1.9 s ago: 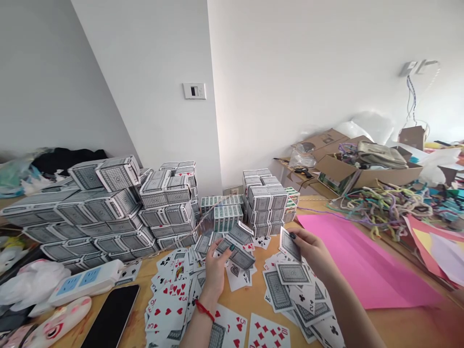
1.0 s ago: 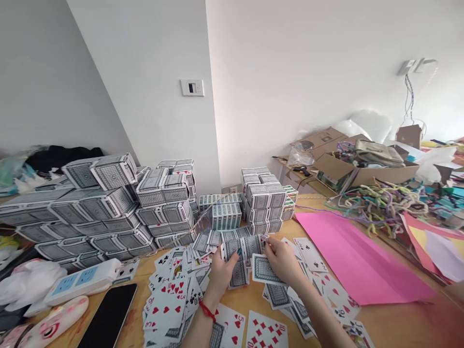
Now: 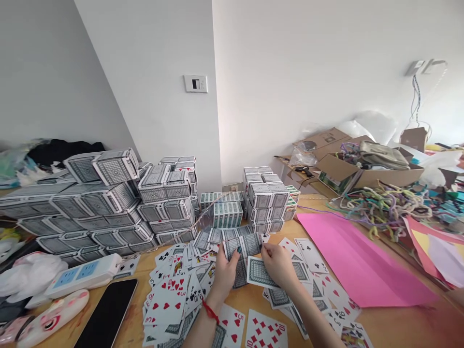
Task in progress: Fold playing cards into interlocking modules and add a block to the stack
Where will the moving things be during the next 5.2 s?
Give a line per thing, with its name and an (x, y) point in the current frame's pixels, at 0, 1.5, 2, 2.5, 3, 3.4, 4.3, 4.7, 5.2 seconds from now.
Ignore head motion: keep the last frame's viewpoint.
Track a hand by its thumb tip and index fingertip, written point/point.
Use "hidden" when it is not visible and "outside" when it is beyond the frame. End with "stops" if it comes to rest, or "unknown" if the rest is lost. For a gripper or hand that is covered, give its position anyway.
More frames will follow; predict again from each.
interlocked folded playing card module: (240, 251) (228, 240) (224, 240) (221, 239) (219, 239) (222, 240) (228, 242) (231, 243) (238, 235)
black-suit face card: (262, 273) (258, 282) (258, 249) (248, 246) (247, 246) (248, 244) (254, 252) (253, 256) (253, 249)
right hand: (264, 250)/(270, 261) (245, 253)/(246, 263) (261, 241)/(260, 250) (252, 253)/(256, 252) (255, 246)/(250, 239) (257, 248)/(252, 241) (257, 250)/(256, 250) (255, 252)/(256, 261) (258, 245)/(257, 255)

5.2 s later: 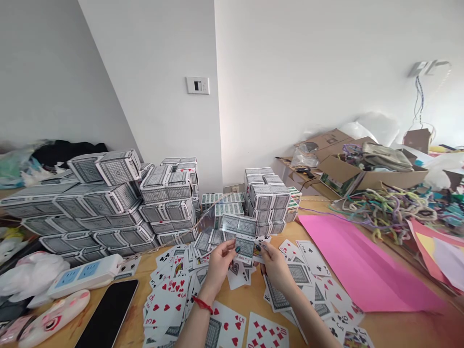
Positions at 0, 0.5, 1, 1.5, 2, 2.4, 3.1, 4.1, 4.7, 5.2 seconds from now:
interlocked folded playing card module: (239, 237) (236, 237) (235, 242) (237, 242) (231, 245) stops
black-suit face card: (254, 250) (251, 253) (252, 256) (254, 254) (249, 260) (249, 263) (249, 260) (249, 258) (247, 259) hidden
left hand: (237, 250)/(235, 243) (234, 249)/(232, 245) (237, 251)/(235, 258) (241, 258)/(236, 263) (234, 248)/(235, 256) (237, 249)/(239, 254) (237, 251)/(239, 244) (238, 250)/(238, 252) (236, 252)/(237, 251) (244, 255)/(239, 256)
right hand: (259, 247)/(258, 256) (256, 250)/(251, 255) (258, 251)/(251, 251) (261, 250)/(256, 255) (254, 256)/(250, 262) (252, 257)/(247, 257) (252, 260)/(252, 260) (256, 258)/(250, 264) (251, 262)/(247, 259) (246, 278)/(245, 259)

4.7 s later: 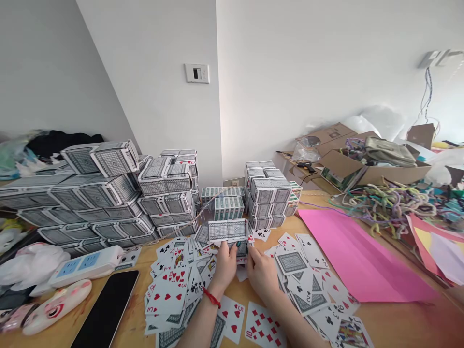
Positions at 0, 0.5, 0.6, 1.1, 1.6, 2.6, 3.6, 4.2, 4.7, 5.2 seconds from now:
interlocked folded playing card module: (230, 237) (231, 235) (228, 235) (227, 236) (229, 236) (229, 234) (248, 245) (232, 246) (217, 234) (218, 235)
left hand: (236, 245)/(236, 244) (243, 247)/(239, 249) (241, 246)/(237, 246) (239, 242)/(237, 240) (244, 248)/(239, 243) (239, 243)/(240, 245) (249, 256)/(239, 229) (215, 233)/(232, 230) (220, 237)/(218, 225) (221, 238)/(220, 231)
right hand: (251, 254)/(246, 251) (246, 269)/(244, 251) (242, 267)/(242, 249) (244, 252)/(244, 262) (245, 255)/(248, 266) (245, 252)/(247, 244) (269, 241)/(267, 242) (268, 238)/(258, 240) (236, 273)/(238, 244) (242, 286)/(240, 250)

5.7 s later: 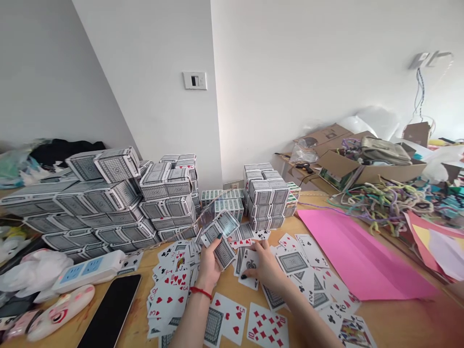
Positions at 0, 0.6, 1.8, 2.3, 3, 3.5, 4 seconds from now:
interlocked folded playing card module: (220, 238) (225, 238) (235, 246) (237, 246) (240, 242) (241, 241) (246, 234)
ace of spades card: (249, 265) (252, 244) (247, 257) (246, 258) (247, 252) (248, 251) (252, 245)
left hand: (221, 239)/(220, 234) (224, 239)/(220, 232) (233, 244)/(228, 233) (234, 245)/(228, 232) (240, 252)/(241, 237) (240, 249)/(242, 242) (234, 244)/(231, 240)
right hand: (246, 272)/(250, 254) (261, 245)/(257, 245) (254, 256)/(254, 264) (252, 259)/(252, 264) (253, 251)/(258, 261) (253, 252)/(255, 261) (257, 247)/(259, 258)

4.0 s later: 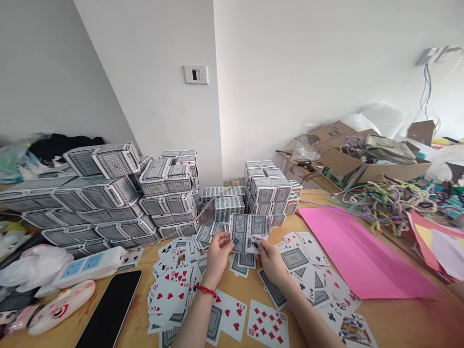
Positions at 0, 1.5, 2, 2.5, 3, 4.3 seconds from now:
left hand: (234, 241)/(231, 237) (232, 247)/(235, 241) (237, 251)/(239, 244) (237, 251)/(239, 246) (238, 248)/(241, 251) (234, 241)/(235, 244)
right hand: (257, 245)/(259, 256) (260, 243)/(262, 252) (257, 245)/(261, 256) (254, 246)/(256, 257) (253, 248)/(256, 259) (249, 255)/(249, 234)

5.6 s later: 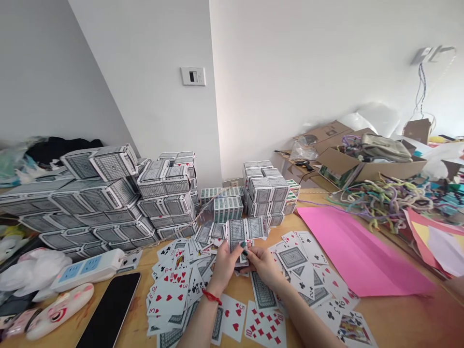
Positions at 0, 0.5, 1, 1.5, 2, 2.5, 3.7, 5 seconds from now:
interlocked folded playing card module: (244, 237) (243, 238) (240, 236) (242, 237) (245, 232) (240, 248) (221, 230) (219, 228)
red-suit number card: hidden hidden hidden hidden hidden hidden (242, 242) (248, 234)
left hand: (242, 246)/(239, 248) (244, 248)/(240, 244) (242, 246)/(238, 248) (234, 239)/(237, 240) (229, 245)/(235, 229) (230, 248)/(233, 242) (220, 238)/(219, 235) (218, 237)/(217, 235)
right hand: (246, 250)/(242, 260) (240, 256)/(245, 266) (243, 257)/(246, 267) (244, 255)/(242, 254) (259, 242)/(255, 240) (267, 238)/(255, 240) (243, 256)/(239, 246) (260, 242)/(257, 244)

